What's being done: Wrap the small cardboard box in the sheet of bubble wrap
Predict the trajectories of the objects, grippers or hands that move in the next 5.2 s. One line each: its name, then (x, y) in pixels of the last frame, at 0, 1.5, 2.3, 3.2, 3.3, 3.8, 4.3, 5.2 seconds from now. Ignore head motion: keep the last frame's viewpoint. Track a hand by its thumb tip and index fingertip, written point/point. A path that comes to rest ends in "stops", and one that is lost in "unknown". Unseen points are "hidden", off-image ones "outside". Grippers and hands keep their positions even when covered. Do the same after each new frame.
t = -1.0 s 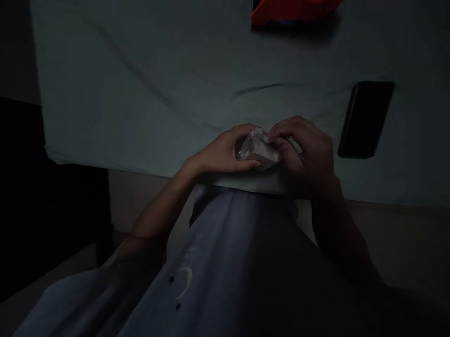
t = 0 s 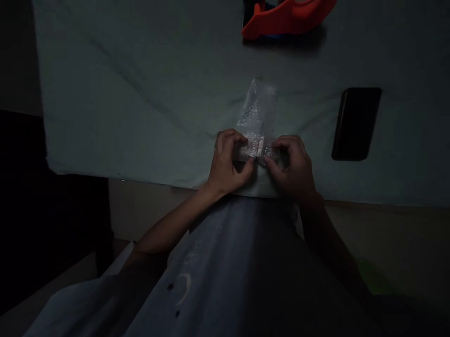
small cardboard box with red logo: (257, 146) (252, 144) (252, 144) (306, 133) (268, 141) (253, 142) stops
sheet of bubble wrap: (257, 122) (256, 125) (254, 131) (250, 131) (251, 130) (253, 130) (254, 131) (251, 115)
left hand: (260, 159)/(250, 141) (225, 152)/(231, 136) (253, 195)/(270, 181) (257, 186)/(269, 176) (258, 187)/(269, 176) (258, 186)/(268, 175) (246, 181)/(259, 171) (244, 133)/(240, 133)
right hand: (265, 157)/(270, 149) (281, 173)/(282, 174) (255, 155)/(256, 143) (300, 150)/(307, 131) (277, 154)/(274, 138) (259, 154)/(248, 135) (270, 168)/(270, 145) (267, 162)/(262, 145)

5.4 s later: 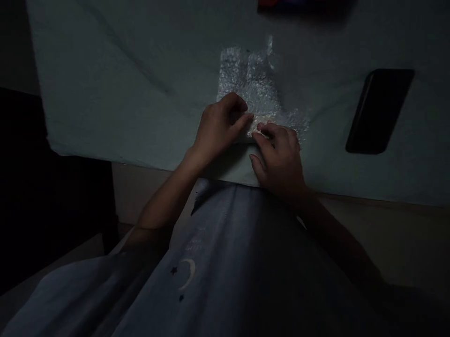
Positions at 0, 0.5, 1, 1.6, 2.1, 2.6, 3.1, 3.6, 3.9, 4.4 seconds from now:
small cardboard box with red logo: (261, 125) (261, 128) (261, 126) (261, 130) (268, 128) (268, 129) (269, 129) (268, 133) (267, 135) (265, 139)
sheet of bubble wrap: (258, 98) (263, 99) (264, 100) (272, 98) (284, 100) (280, 102) (277, 105) (265, 103) (264, 102) (266, 107)
left hand: (250, 114)/(243, 114) (222, 128)/(215, 131) (229, 127)/(218, 110) (251, 112)/(242, 122) (264, 133)/(265, 124) (267, 132)/(269, 126) (266, 132)/(272, 127) (270, 135)/(271, 129) (259, 137)/(269, 126) (259, 148)/(266, 139)
right hand: (252, 157)/(246, 136) (249, 160)/(249, 126) (249, 161)/(248, 131) (251, 160)/(247, 135) (282, 148)/(291, 124) (297, 136)/(304, 118) (285, 130)/(300, 110) (276, 126)/(276, 112) (279, 131)/(269, 109) (289, 137)/(281, 125)

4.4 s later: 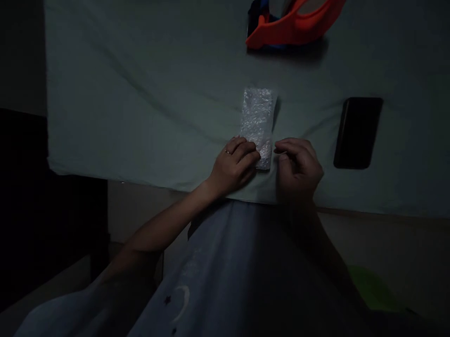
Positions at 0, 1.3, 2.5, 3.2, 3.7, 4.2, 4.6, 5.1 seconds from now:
small cardboard box with red logo: (259, 156) (258, 155) hidden (255, 154) (256, 151) stops
sheet of bubble wrap: (257, 129) (259, 127) (260, 126) (261, 124) (262, 130) (261, 130) (258, 136) (258, 144)
left hand: (253, 165)/(259, 157) (256, 169)/(259, 165) (255, 128)/(250, 128) (258, 119)/(259, 115) (261, 124)/(265, 123) (257, 121)/(257, 126) (262, 136)/(261, 131) (257, 125)/(260, 136)
right hand: (280, 156)/(271, 146) (264, 162)/(259, 162) (258, 172)/(249, 156) (259, 171)/(248, 155) (262, 159)/(249, 150) (265, 128)/(264, 131) (262, 139)/(264, 125) (262, 159)/(255, 140)

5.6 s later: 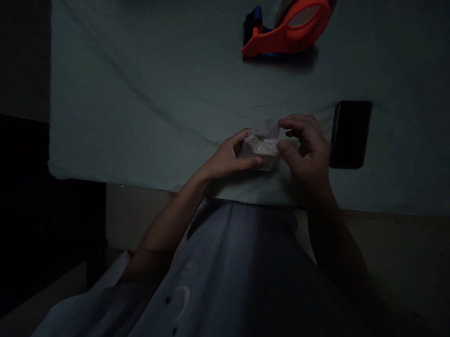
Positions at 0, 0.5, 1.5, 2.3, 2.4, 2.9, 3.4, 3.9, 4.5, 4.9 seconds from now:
small cardboard box with red logo: (264, 149) (254, 152) (250, 146) (244, 150) (244, 151) (249, 157) stops
sheet of bubble wrap: (262, 146) (252, 151) (249, 142) (248, 128) (246, 131) (254, 130) (251, 140) (254, 137) (259, 134) (250, 132)
left hand: (267, 162)/(265, 142) (260, 167)/(261, 141) (244, 157)/(244, 119) (248, 156)/(238, 131) (249, 159)/(240, 138) (254, 172)/(253, 147) (221, 155)/(214, 136) (244, 140)/(242, 136) (227, 137)/(228, 133) (226, 143)/(223, 146)
right hand: (275, 143)/(276, 123) (265, 159)/(259, 160) (276, 155)/(268, 143) (253, 157)/(263, 129) (250, 161)/(259, 137) (260, 166)/(262, 153) (279, 163)/(287, 137) (271, 140)/(269, 124) (273, 133)/(277, 119) (273, 152)/(273, 155)

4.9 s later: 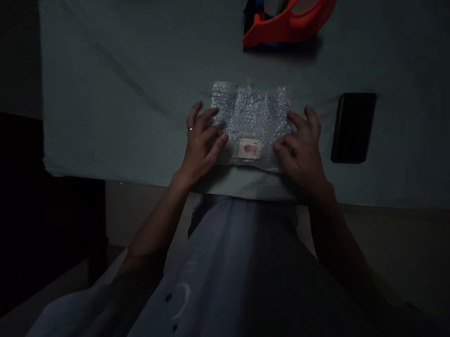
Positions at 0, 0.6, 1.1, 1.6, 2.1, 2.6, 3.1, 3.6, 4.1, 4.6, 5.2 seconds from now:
small cardboard box with red logo: (250, 149) (250, 149) (299, 145) (315, 140) (252, 148) (254, 148) (254, 148) (253, 145) stops
sheet of bubble wrap: (251, 126) (249, 140) (251, 138) (253, 136) (251, 134) (250, 129) (254, 122) stops
left hand: (227, 138)/(223, 141) (237, 188)/(246, 182) (252, 193)/(258, 187) (255, 192)/(260, 185) (256, 189)/(261, 184) (257, 166)/(259, 163) (244, 140)/(240, 142) (230, 137)/(222, 143) (218, 140)/(208, 151) (214, 148)/(211, 154) (223, 141)/(214, 146)
right hand: (275, 147)/(275, 150) (267, 172)/(264, 168) (296, 159)/(305, 155) (302, 159)/(312, 156) (256, 159)/(256, 155) (267, 175)/(271, 162) (276, 143)/(277, 140) (245, 165)/(241, 153) (253, 165)/(239, 155) (254, 165)/(239, 156) (256, 166)/(239, 155)

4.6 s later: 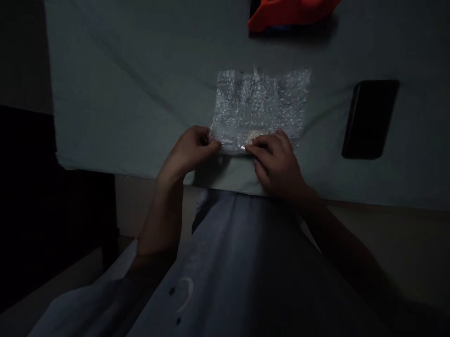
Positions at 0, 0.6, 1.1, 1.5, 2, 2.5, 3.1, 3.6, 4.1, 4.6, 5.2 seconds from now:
sheet of bubble wrap: (259, 112) (260, 112) (271, 109) (275, 110) (274, 116) (272, 117) (260, 113) (259, 113) (257, 112) (260, 110) (256, 117)
left hand: (217, 142)/(214, 148) (226, 135)/(217, 141) (240, 131)/(239, 125) (247, 127)/(257, 110) (258, 152)/(261, 151) (261, 152)/(266, 148) (265, 154)/(265, 148) (257, 157)/(266, 151) (260, 158)/(262, 156) (270, 110)/(259, 118) (253, 106)/(250, 107)
right hand: (258, 159)/(243, 150) (260, 161)/(243, 150) (261, 165)/(244, 151) (265, 161)/(254, 142) (295, 155)/(305, 135) (278, 141)/(297, 116) (274, 150)/(268, 125) (276, 159)/(281, 127) (266, 170)/(258, 143) (260, 162)/(254, 146) (261, 159)/(253, 147)

